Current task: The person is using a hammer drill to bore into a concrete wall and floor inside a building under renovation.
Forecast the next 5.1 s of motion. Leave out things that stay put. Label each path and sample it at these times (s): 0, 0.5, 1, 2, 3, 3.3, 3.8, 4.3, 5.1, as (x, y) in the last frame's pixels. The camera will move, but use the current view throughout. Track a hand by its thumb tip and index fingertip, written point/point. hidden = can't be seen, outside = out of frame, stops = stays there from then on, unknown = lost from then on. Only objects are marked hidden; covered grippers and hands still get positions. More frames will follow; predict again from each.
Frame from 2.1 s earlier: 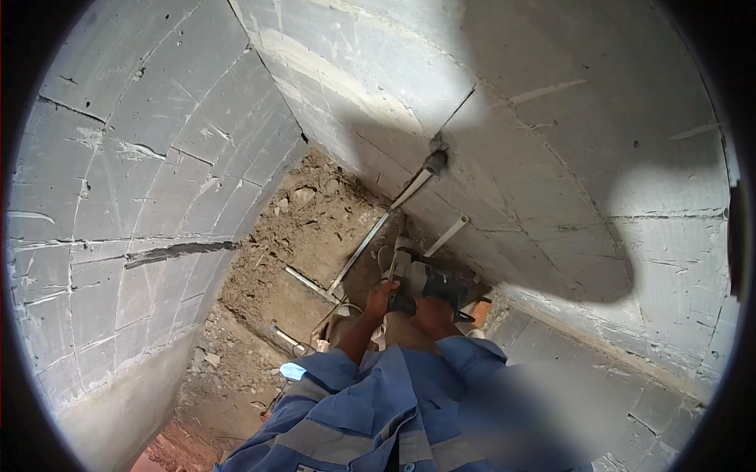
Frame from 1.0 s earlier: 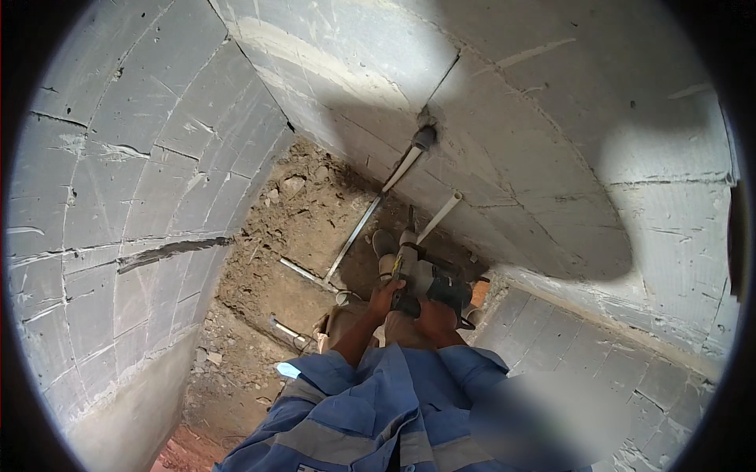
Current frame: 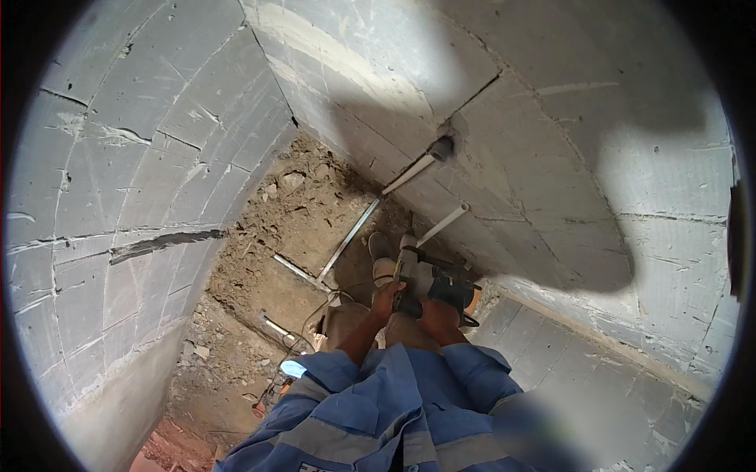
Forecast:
grey and teal hammer drill: (417, 278) (418, 264) (416, 305) (464, 303) (461, 267) (469, 279) (470, 272) (465, 264) (472, 269)
left hand: (401, 282)/(404, 286) (403, 262)/(405, 264) (404, 317)/(403, 315) (466, 311)/(460, 309) (462, 271)/(456, 272) (476, 283)/(469, 286) (477, 278)/(470, 282) (474, 266)/(469, 273) (483, 275)/(474, 279)
right hand: (419, 321)/(422, 302) (419, 301)/(421, 283) (419, 351)/(421, 331) (475, 340)/(474, 323) (476, 298)/(474, 280) (483, 312)/(483, 293) (486, 305)/(486, 287) (484, 294)/(481, 279) (491, 302)/(491, 286)

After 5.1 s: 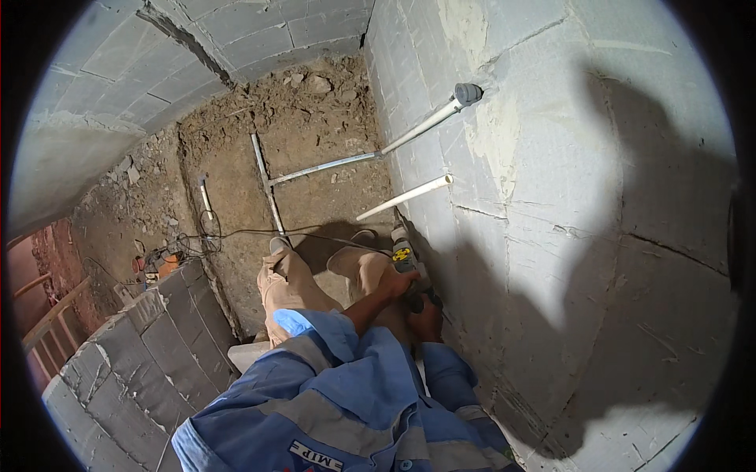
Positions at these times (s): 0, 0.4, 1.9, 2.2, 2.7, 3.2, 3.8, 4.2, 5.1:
grey and teal hammer drill: (411, 264) (411, 279) (402, 261) (411, 284) (405, 264) (408, 292) (404, 285) (403, 293) (320, 281)
left hand: (418, 276)/(406, 276) (415, 291)/(402, 286) (421, 274)/(410, 279) (417, 296)/(404, 294) (420, 271)/(413, 277) (410, 301)/(404, 298) (407, 289)/(401, 296) (398, 294)/(397, 298) (338, 287)/(351, 289)
right hand: (407, 308)/(417, 294) (404, 324)/(416, 309) (409, 305)/(417, 293) (407, 330)/(420, 316) (411, 307)/(418, 295) (401, 336)/(413, 324) (403, 327)/(415, 312) (394, 330)/(404, 318) (356, 335)/(352, 309)

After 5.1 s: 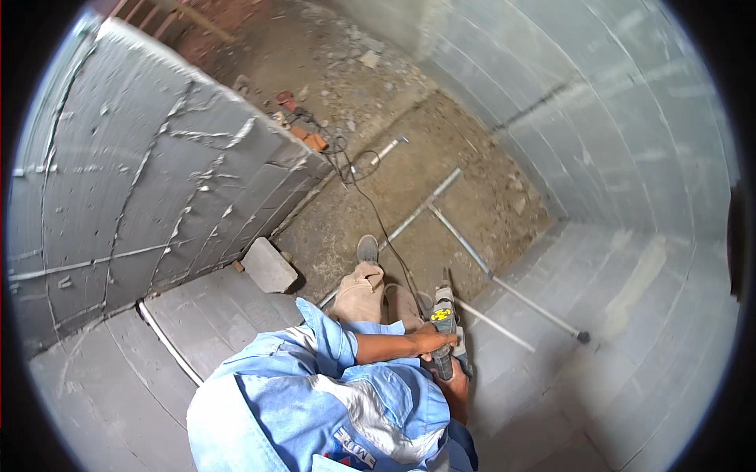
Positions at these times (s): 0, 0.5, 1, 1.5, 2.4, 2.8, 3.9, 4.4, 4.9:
grey and teal hammer drill: (446, 324) (397, 255) (394, 234) (358, 234) (321, 193) (331, 160) (338, 153) (325, 167) (326, 174)
left hand: (456, 340)/(448, 343) (395, 252)/(406, 256) (393, 239)/(402, 237) (353, 233)/(367, 227) (324, 199)/(331, 193) (333, 159)/(337, 156) (340, 150)/(348, 144) (319, 165)/(322, 157) (322, 174)/(322, 172)
right hand: (433, 370)/(445, 356) (422, 296)/(412, 271) (428, 253)/(408, 241) (389, 248)/(370, 237) (343, 182)/(331, 184) (352, 152)/(335, 151) (358, 137)/(343, 137) (353, 149)/(338, 147) (349, 150)/(337, 154)

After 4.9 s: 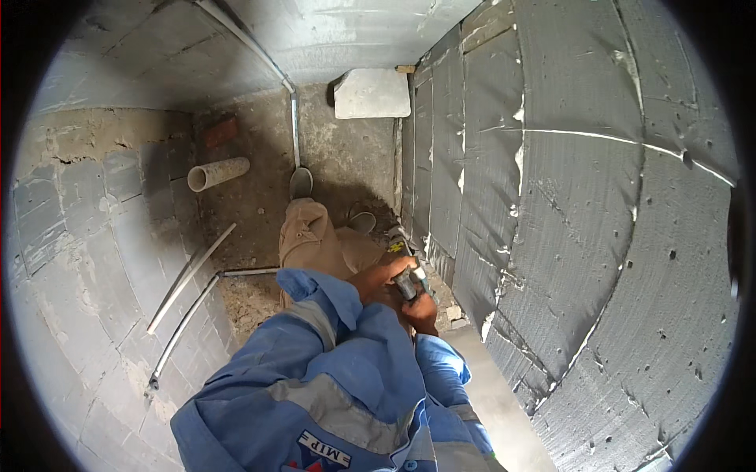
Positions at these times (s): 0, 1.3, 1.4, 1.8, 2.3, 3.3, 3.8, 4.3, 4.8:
grey and teal hammer drill: (408, 267) (403, 267) (402, 270) (400, 280) (405, 263) (397, 270) (401, 279) (405, 262) (412, 244)
left hand: (410, 271)/(412, 266) (398, 268)/(403, 268) (401, 274)/(405, 274) (395, 290)/(397, 292) (394, 278)/(403, 276) (394, 276)/(394, 277) (376, 312)/(403, 286) (388, 279)/(406, 269) (399, 266)/(417, 247)
right hand: (405, 305)/(412, 287) (391, 303)/(406, 285) (390, 307)/(406, 291) (378, 316)/(392, 307) (388, 297)/(402, 285) (371, 310)/(393, 293) (377, 316)/(393, 303) (383, 296)/(402, 283) (396, 276)/(411, 262)

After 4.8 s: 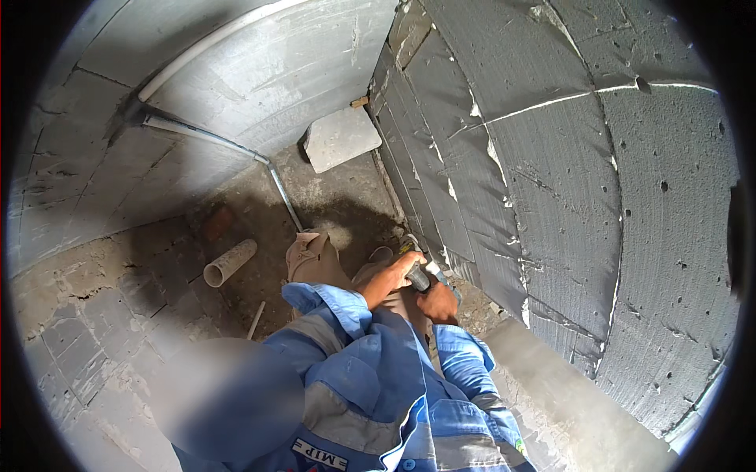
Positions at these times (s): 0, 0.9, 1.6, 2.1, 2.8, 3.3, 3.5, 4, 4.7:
grey and teal hammer drill: (422, 263) (417, 267) (417, 251) (411, 263) (408, 263) (397, 231) (391, 222) (397, 249) (395, 229)
left hand: (418, 289)/(427, 265) (405, 291)/(417, 276) (418, 262)/(416, 263) (405, 285)/(414, 268) (404, 275)/(407, 274) (376, 250)/(390, 235) (374, 239)/(384, 218) (395, 256)/(394, 257) (383, 239)/(389, 229)
right hand: (420, 298)/(429, 278) (410, 311)/(420, 291) (414, 289)/(419, 269) (403, 303)/(415, 277) (399, 314)/(414, 288) (387, 269)/(396, 244) (384, 257)/(393, 233) (388, 293)/(400, 270) (390, 266)/(400, 246)

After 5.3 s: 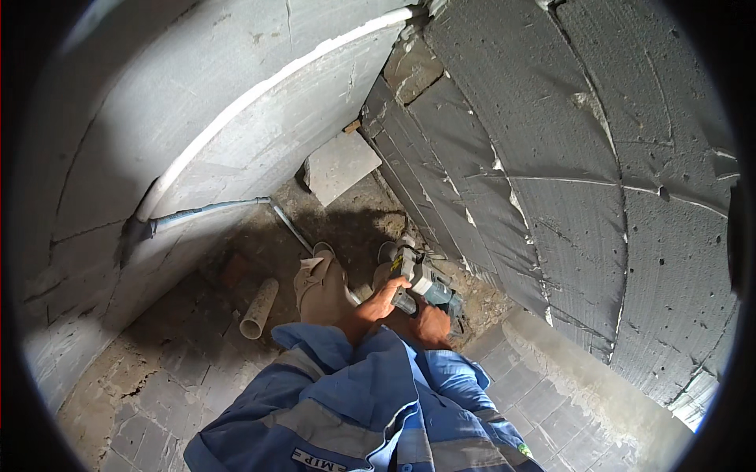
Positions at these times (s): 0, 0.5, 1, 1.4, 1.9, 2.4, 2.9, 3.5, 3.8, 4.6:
grey and teal hammer drill: (416, 276) (421, 262) (415, 274) (414, 267) (421, 271) (410, 260) (411, 246) (421, 239) (419, 227) (408, 237)
left hand: (406, 287)/(408, 283) (408, 267)/(409, 259) (407, 282)/(408, 283) (407, 270)/(407, 270) (413, 278)/(412, 274) (401, 264)/(404, 263) (398, 253)/(397, 249) (415, 257)/(423, 234) (410, 251)/(418, 229) (401, 267)/(403, 244)
right hand: (410, 316)/(416, 293) (412, 297)/(419, 278) (414, 317)/(419, 295) (415, 304)/(416, 281) (421, 315)/(423, 287) (411, 304)/(413, 279) (409, 286)/(413, 263) (424, 274)/(428, 249) (426, 262)/(428, 239) (415, 280)/(416, 253)

